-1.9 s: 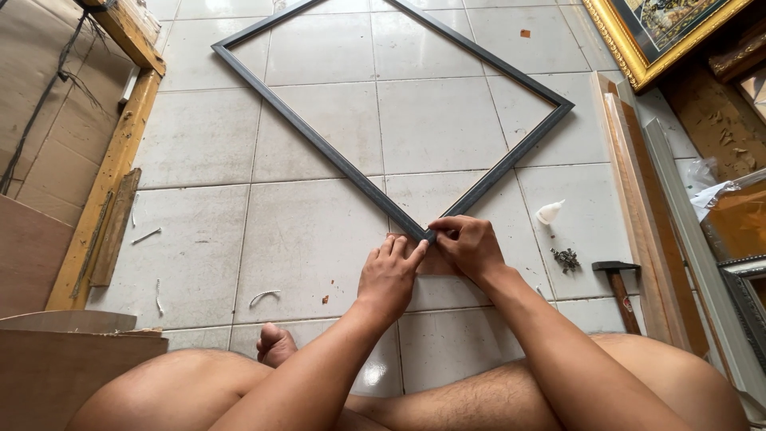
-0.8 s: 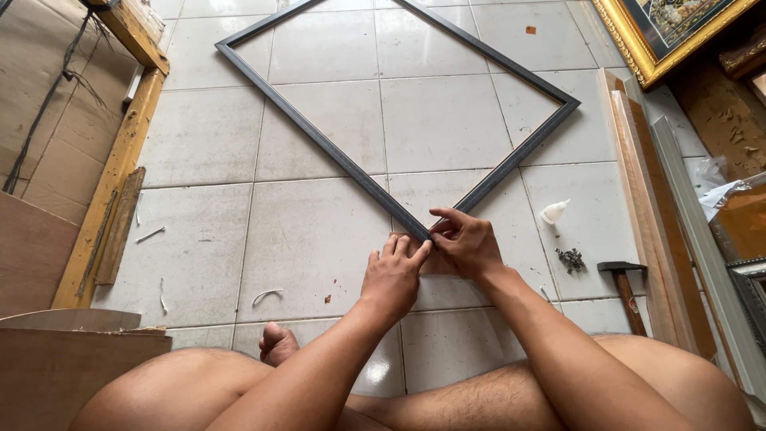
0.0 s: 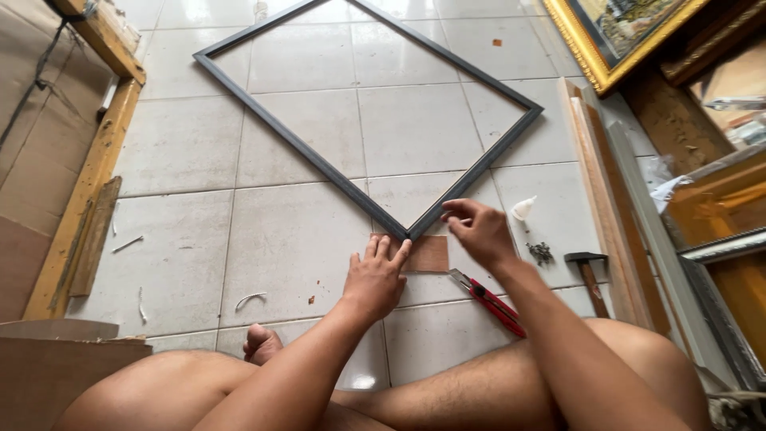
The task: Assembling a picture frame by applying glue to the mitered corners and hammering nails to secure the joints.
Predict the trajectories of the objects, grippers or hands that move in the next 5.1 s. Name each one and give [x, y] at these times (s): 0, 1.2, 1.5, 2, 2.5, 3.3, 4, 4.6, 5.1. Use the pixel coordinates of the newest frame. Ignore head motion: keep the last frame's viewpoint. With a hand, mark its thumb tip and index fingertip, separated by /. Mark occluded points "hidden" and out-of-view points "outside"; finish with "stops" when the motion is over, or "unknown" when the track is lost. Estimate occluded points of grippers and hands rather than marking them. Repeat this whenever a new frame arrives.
hammer with wooden handle: [592, 283] [605, 237] [487, 194] [458, 239] [454, 242] [452, 245] [451, 236] [453, 250] [449, 238]
right hand: [451, 221]/[442, 205] [584, 233]/[599, 232] [470, 191]/[469, 167] [435, 230]/[428, 210] [430, 234]/[420, 212] [426, 228]/[425, 223] [435, 225]/[432, 198] [428, 237]/[415, 214] [429, 226]/[423, 198]

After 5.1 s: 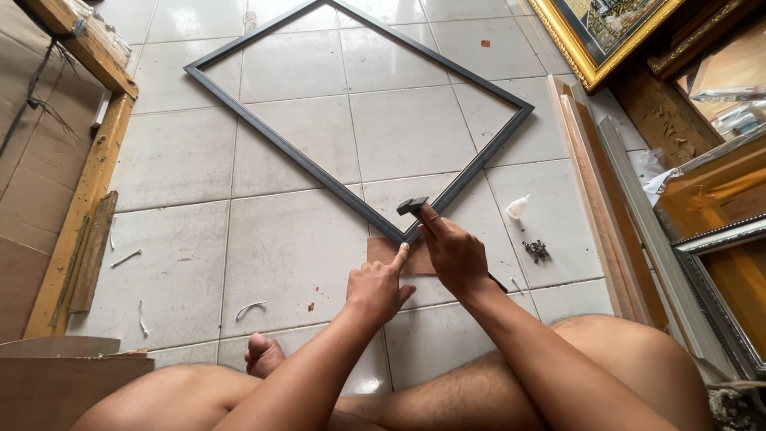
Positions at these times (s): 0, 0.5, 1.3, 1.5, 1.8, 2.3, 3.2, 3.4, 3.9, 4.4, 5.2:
hammer with wooden handle: [445, 239] [450, 256] [456, 258] [451, 246] [467, 258] [485, 256] stops
small dark nail: hidden hidden hidden hidden hidden hidden [465, 235] [430, 243] [409, 236] stops
right hand: [425, 228]/[418, 201] [424, 245]/[414, 223] [429, 242]/[417, 220] [431, 234]/[425, 209] [440, 240]/[444, 226] [537, 237]/[528, 229] [471, 236]/[470, 234] [432, 242]/[430, 238] [415, 237]/[410, 232] [412, 240]/[407, 228] [408, 235]/[403, 231]

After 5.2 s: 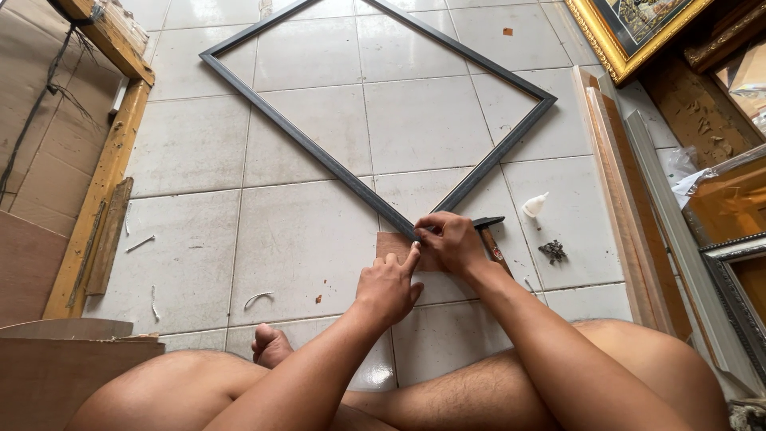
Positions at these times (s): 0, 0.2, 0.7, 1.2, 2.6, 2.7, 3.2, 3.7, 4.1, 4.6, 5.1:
hammer with wooden handle: [496, 251] [496, 251] [496, 251] [496, 251] [474, 263] [473, 263] [471, 261] [461, 248] [462, 242] [464, 261] [467, 264]
right hand: [419, 232]/[414, 227] [420, 233]/[418, 230] [420, 234]/[417, 230] [474, 239]/[470, 234] [449, 250]/[440, 229] [448, 250]/[439, 228] [447, 248]/[441, 226] [443, 237]/[436, 210] [449, 232]/[443, 204] [439, 241]/[432, 226] [444, 244]/[434, 222]

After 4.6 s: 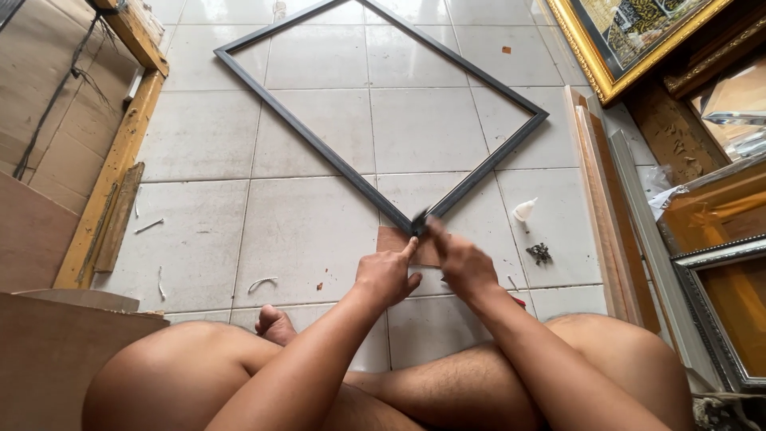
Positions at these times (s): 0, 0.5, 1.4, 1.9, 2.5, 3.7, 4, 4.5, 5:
dark gray picture frame: [383, 101] [383, 101] [383, 101] [383, 101] [383, 101] [378, 105] [378, 111] [414, 113] [407, 98]
hammer with wooden handle: [461, 255] [463, 258] [459, 243] [459, 258] [459, 248] [504, 263] stops
left hand: [419, 275]/[414, 242] [417, 275]/[414, 243] [417, 278]/[414, 243] [417, 276]/[414, 243] [416, 277]/[415, 242] [414, 263]/[410, 224] [398, 255]/[390, 239] [382, 253]/[390, 236] [287, 185]/[259, 178]
right hand: [438, 237]/[431, 223] [442, 240]/[433, 220] [442, 230]/[436, 204] [440, 241]/[433, 220] [441, 237]/[434, 209] [431, 246]/[431, 241] [428, 235]/[425, 236] [470, 193]/[483, 184] [515, 186]/[486, 186]

